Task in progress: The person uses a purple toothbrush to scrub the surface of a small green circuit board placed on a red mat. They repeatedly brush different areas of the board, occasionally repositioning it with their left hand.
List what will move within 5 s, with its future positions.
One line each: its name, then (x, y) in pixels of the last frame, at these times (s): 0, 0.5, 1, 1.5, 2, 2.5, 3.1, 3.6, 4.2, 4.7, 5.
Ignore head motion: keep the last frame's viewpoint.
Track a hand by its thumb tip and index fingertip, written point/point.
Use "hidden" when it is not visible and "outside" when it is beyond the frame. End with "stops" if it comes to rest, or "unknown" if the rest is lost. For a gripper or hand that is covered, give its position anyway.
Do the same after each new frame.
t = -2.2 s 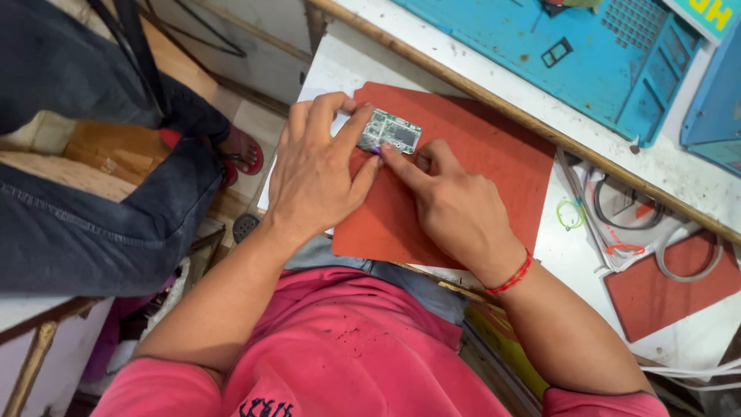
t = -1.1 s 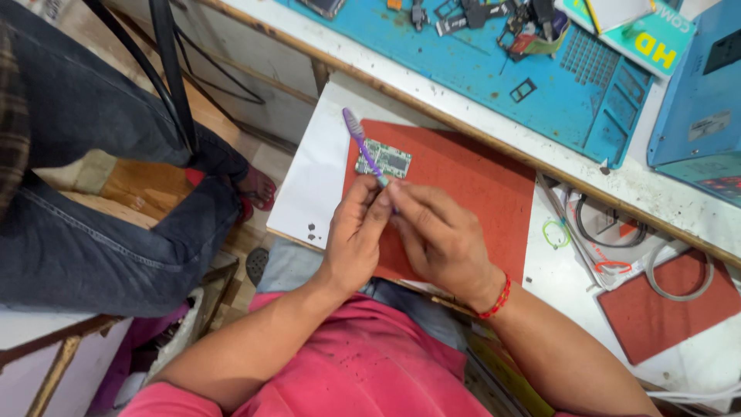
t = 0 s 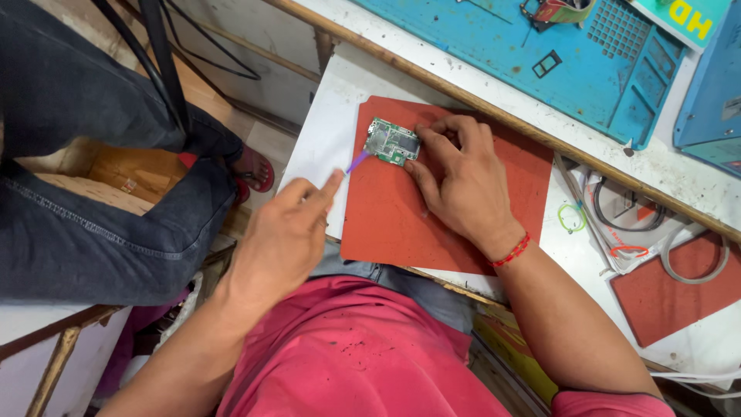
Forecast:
purple toothbrush: (346, 173) (374, 164) (379, 183) (382, 163) (361, 170) (363, 178) (369, 181) (356, 162) (372, 183) (353, 175) (349, 188)
left hand: (327, 212)/(345, 174) (348, 205)/(365, 162) (356, 218)/(372, 174) (350, 210)/(367, 167) (341, 210)/(354, 167) (340, 222)/(354, 185) (343, 219)/(361, 181) (333, 210)/(352, 168) (340, 220)/(358, 180) (338, 212)/(349, 175) (332, 222)/(343, 182)
right hand: (411, 166)/(421, 129) (412, 162)/(421, 133) (415, 160)/(427, 131) (410, 176)/(422, 139) (412, 169)/(418, 139) (395, 170)/(411, 128) (398, 175)/(404, 134) (410, 161)/(408, 129) stops

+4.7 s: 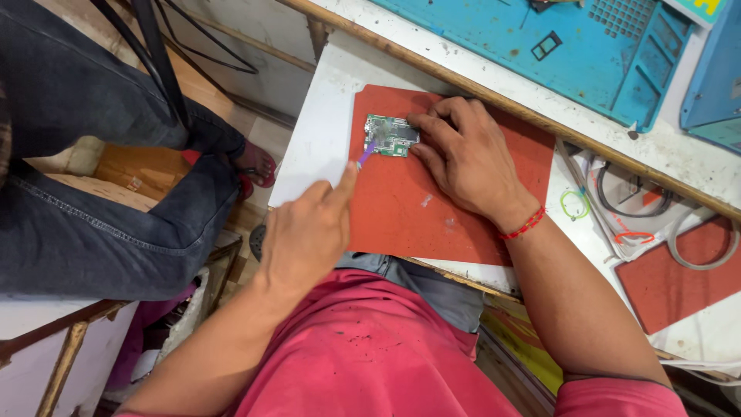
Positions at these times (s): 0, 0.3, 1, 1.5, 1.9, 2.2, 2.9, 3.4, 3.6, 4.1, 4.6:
purple toothbrush: (359, 163) (355, 177) (353, 177) (351, 138) (360, 143) (361, 148) (367, 176) (376, 166) (379, 160) (388, 169) (361, 181)
left hand: (344, 201)/(355, 164) (338, 211)/(349, 171) (336, 216)/(345, 174) (330, 191)/(340, 147) (334, 195)/(347, 149) (336, 202)/(349, 160) (341, 215)/(356, 169) (348, 213)/(364, 168) (353, 206)/(369, 161) (354, 214)/(375, 166) (340, 217)/(357, 174)
right hand: (417, 150)/(416, 119) (417, 149)/(414, 119) (415, 150)/(411, 119) (414, 150)/(412, 120) (415, 149)/(413, 119) (416, 151)/(414, 122) (419, 155)/(420, 125) (419, 153)/(420, 123) (419, 155)/(422, 121) (418, 156)/(432, 111) (422, 153)/(428, 113)

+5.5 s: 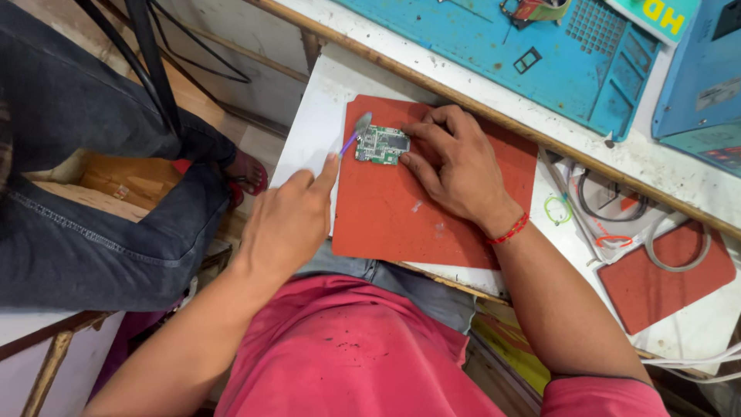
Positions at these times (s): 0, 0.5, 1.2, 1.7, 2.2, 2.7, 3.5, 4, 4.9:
purple toothbrush: (340, 154) (348, 172) (353, 162) (359, 175) (366, 177) (349, 163) (362, 177) (350, 178) (358, 180)
left hand: (322, 202)/(335, 156) (320, 210)/(336, 170) (323, 208)/(344, 164) (324, 213)/(349, 172) (338, 211)/(356, 177) (335, 196)/(348, 164) (332, 209)/(348, 172) (324, 218)/(339, 173) (332, 228)/(344, 180)

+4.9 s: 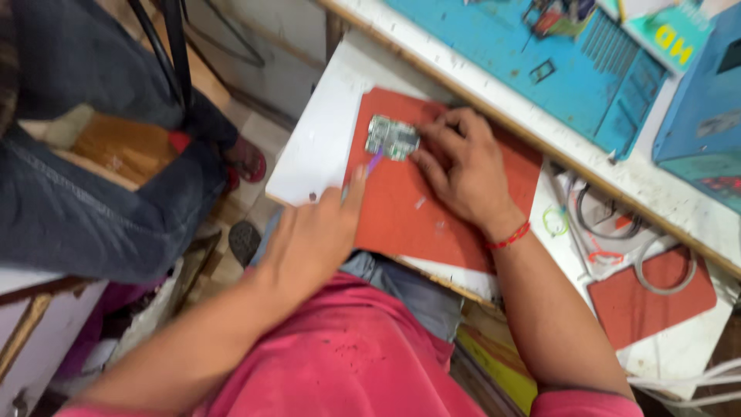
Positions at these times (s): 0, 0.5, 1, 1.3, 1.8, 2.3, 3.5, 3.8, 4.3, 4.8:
purple toothbrush: (367, 171) (381, 185) (464, 153) (408, 152) (424, 152) (426, 164) (417, 165) (389, 173) (412, 173) (415, 164)
left hand: (337, 218)/(353, 171) (364, 202)/(371, 201) (380, 151)/(372, 102) (385, 163)/(371, 115) (380, 170)/(364, 128) (378, 176)/(363, 137) (383, 169)/(371, 130) (381, 167)/(367, 127) (381, 170)/(368, 131) (379, 173)/(369, 131)
right hand: (416, 156)/(422, 127) (411, 195)/(398, 178) (469, 168)/(469, 142) (439, 189)/(422, 143) (436, 193)/(424, 149) (432, 216)/(414, 169) (434, 218)/(414, 172) (432, 213)/(411, 163) (441, 217)/(425, 165) (433, 216)/(421, 169)

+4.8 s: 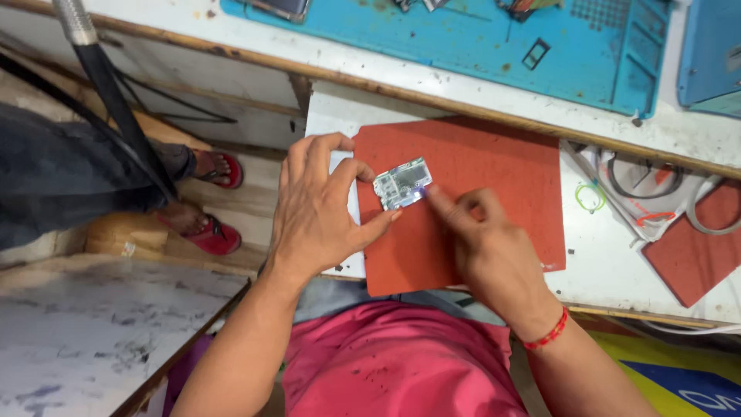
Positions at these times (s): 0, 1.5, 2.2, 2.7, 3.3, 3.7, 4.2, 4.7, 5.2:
purple toothbrush: (425, 192) (396, 193) (426, 185) (411, 200) (424, 189) (419, 194) (421, 185) (393, 196) (417, 197)
left hand: (392, 217)/(368, 181) (390, 211)/(364, 160) (390, 217)/(368, 180) (389, 214)/(365, 181) (390, 215)/(365, 180) (390, 216)/(366, 181) (387, 221)/(364, 178) (385, 223)/(363, 174) (390, 219)/(371, 179)
right hand: (461, 238)/(433, 196) (449, 234)/(410, 192) (453, 234)/(427, 193) (446, 228)/(423, 189) (447, 228)/(425, 191) (450, 233)/(429, 191) (446, 228)/(416, 188) (432, 234)/(399, 193) (453, 229)/(424, 193)

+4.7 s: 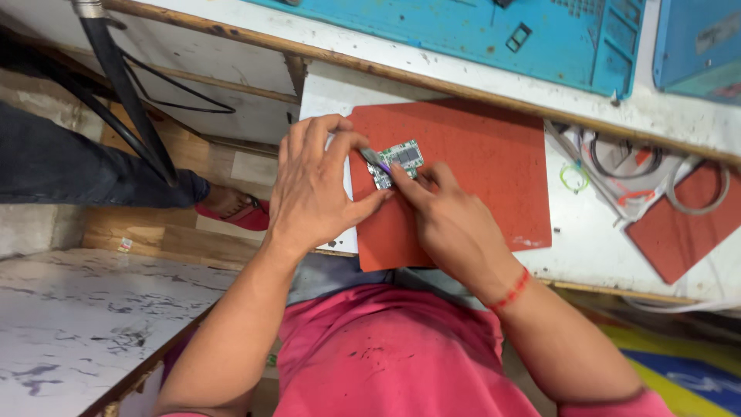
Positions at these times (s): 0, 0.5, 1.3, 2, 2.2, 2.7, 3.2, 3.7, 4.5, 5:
purple toothbrush: (390, 173) (413, 172) (426, 174) (414, 184) (450, 238) (455, 261) (394, 189) (395, 187) (389, 182) (400, 178)
small green circuit board: (396, 163) (398, 160) (396, 159) (400, 161) (425, 231) (439, 256) (395, 167) (394, 160) stops
left hand: (382, 197)/(362, 149) (387, 193)/(369, 154) (389, 189)/(368, 149) (390, 194)/(370, 156) (420, 259)/(402, 216) (430, 280)/(416, 242) (388, 199)/(365, 165) (387, 197)/(365, 160) (378, 191)/(357, 160) (380, 194)/(360, 160)
right hand: (428, 208)/(396, 169) (448, 203)/(420, 168) (452, 205)/(429, 167) (443, 217)/(423, 178) (466, 273)/(454, 234) (476, 298)/(459, 258) (431, 220)/(400, 183) (437, 218)/(403, 184) (425, 216)/(394, 181) (438, 197)/(404, 173)

